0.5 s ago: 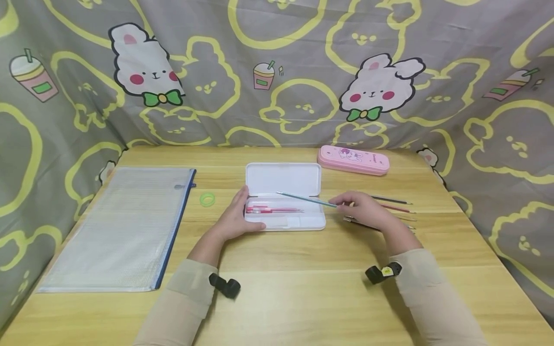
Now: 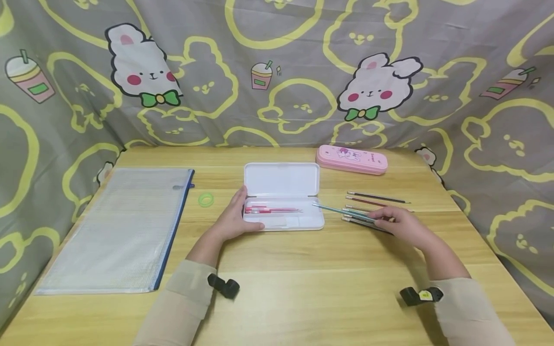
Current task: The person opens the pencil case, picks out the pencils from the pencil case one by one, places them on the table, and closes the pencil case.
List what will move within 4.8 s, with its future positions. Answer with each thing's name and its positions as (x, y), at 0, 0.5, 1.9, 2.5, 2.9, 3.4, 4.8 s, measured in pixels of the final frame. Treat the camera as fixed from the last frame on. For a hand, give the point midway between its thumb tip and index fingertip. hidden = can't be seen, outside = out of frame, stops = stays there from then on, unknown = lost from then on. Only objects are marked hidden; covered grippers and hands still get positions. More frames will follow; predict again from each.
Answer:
white plastic pencil case: hidden hidden hidden (283, 199) (283, 199) (283, 199) (285, 210)
light blue pencil: (349, 213) (375, 229) (379, 233) (383, 235) stops
right hand: (375, 220) (399, 237) (396, 233) (348, 199) (325, 173) (317, 166) (325, 204)

